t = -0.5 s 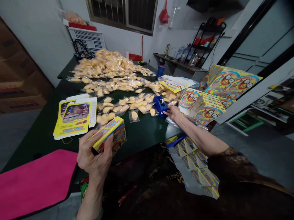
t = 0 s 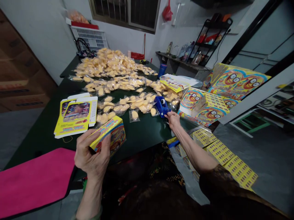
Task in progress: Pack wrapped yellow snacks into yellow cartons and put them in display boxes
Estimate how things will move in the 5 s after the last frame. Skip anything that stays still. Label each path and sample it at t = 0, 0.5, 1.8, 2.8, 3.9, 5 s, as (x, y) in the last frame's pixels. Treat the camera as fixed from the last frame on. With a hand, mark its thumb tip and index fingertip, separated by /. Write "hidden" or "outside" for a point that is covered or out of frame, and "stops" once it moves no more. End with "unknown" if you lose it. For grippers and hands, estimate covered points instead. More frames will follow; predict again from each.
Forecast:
yellow printed carton: (111, 136) (111, 137) (112, 134) hidden (189, 104) (189, 104)
yellow printed carton: (76, 115) (76, 115) (76, 115) (76, 115) (73, 115) (113, 135)
left hand: (108, 137)/(99, 134) (109, 139)/(101, 139) (106, 140)/(111, 127) (125, 132)/(121, 128) (90, 122)/(69, 111) (120, 152)/(120, 135)

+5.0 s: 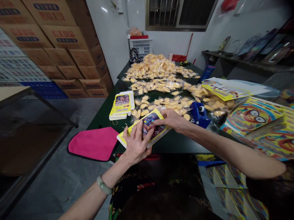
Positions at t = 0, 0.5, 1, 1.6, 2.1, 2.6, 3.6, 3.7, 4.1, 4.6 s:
yellow printed carton: (147, 127) (155, 130) (167, 115) (155, 124) (148, 128) (149, 130) stops
left hand: (148, 144)/(152, 129) (155, 160)/(157, 119) (168, 134)/(161, 127) (156, 136)/(150, 120) (148, 136)/(135, 122) (140, 122)/(137, 115) (142, 126)/(144, 126) (144, 125)/(144, 124) (143, 124)/(146, 122) (141, 130)/(146, 124)
right hand: (152, 124)/(157, 122) (161, 140)/(158, 150) (164, 127)/(167, 131) (164, 126)/(170, 115) (157, 128)/(156, 122) (159, 121)/(158, 114) (167, 123)/(157, 121) (166, 122)/(157, 120) (161, 123)/(157, 120) (161, 131)/(157, 126)

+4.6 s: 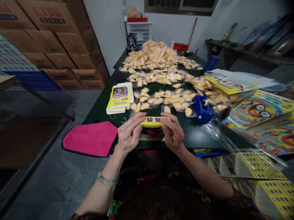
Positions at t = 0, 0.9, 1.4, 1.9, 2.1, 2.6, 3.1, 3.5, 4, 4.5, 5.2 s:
yellow printed carton: (153, 128) (152, 120) (152, 120) (153, 119) (152, 121) (154, 120) (153, 122) (152, 118) (146, 135) (151, 134) (119, 140)
left hand: (143, 127)/(148, 119) (150, 120)/(149, 117) (151, 120)/(149, 117) (151, 119)/(149, 117) (150, 120)/(149, 118) (152, 121)/(148, 120) (153, 124)/(152, 120) (149, 124)/(158, 115) (134, 115)/(132, 118) (157, 152)/(149, 126) (133, 149)/(111, 125)
right hand: (165, 127)/(160, 122) (209, 109)/(213, 113) (210, 102)/(209, 104) (204, 115)/(206, 120) (204, 119)/(206, 124) (159, 119)/(163, 126) (152, 119)/(160, 128) (152, 120)/(158, 130) (162, 145)/(156, 135) (161, 126)/(161, 141) (142, 103)/(139, 104)

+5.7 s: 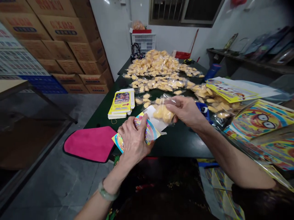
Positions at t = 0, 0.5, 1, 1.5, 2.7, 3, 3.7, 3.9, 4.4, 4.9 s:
yellow printed carton: (142, 130) (110, 128) (109, 130) (121, 128) (145, 129) (141, 130) (140, 134) (142, 132) (140, 136) (139, 136)
bunch of wrapped yellow snacks: (164, 112) (114, 113) (107, 117) (115, 123) hidden hidden hidden hidden hidden hidden
bunch of wrapped yellow snacks: (135, 125) (135, 125) (140, 127) (155, 118) (150, 117) (140, 119) (144, 126) (142, 124) (139, 128) (138, 130)
left hand: (151, 138)/(145, 115) (126, 133)/(105, 112) (125, 136)/(99, 117) (143, 138)/(109, 122) (157, 132)/(140, 119) (151, 133)/(129, 124) (128, 126)/(125, 121) (132, 124)/(121, 120) (122, 126)/(129, 126) (129, 124)/(126, 117)
right hand: (166, 105)/(165, 105) (142, 110)/(141, 99) (138, 127)/(139, 126) (155, 120)/(154, 119) (155, 120)/(151, 115) (149, 126)/(143, 120) (155, 127)/(149, 124) (157, 126)/(149, 127) (165, 125)/(156, 119) (153, 128)/(150, 122)

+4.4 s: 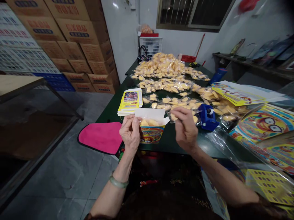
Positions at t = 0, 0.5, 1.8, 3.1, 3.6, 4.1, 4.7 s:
yellow printed carton: (151, 129) (150, 129) (150, 131) (154, 126) (155, 127) stops
left hand: (135, 119)/(141, 120) (141, 117)/(138, 111) (143, 126)/(146, 126) (154, 123)/(154, 121) (154, 123)/(154, 122) (154, 122)/(154, 121) (155, 124)/(152, 120)
right hand: (175, 120)/(167, 113) (164, 122)/(160, 117) (162, 128)/(159, 126) (211, 116)/(215, 118) (216, 117)/(215, 118) (209, 126)/(211, 130) (164, 125)/(179, 106)

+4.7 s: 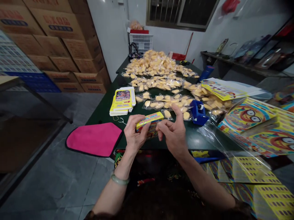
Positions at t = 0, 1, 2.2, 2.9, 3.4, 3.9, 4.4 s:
yellow printed carton: (150, 125) (150, 125) outside (254, 111) (230, 113) stops
left hand: (149, 122)/(145, 119) (146, 123)/(152, 117) unknown
right hand: (158, 123)/(171, 104) (145, 132)/(155, 123) (269, 109)/(281, 106) (248, 109)/(250, 102) (221, 105)/(224, 92) (156, 104)/(155, 94) (129, 91)/(134, 88)

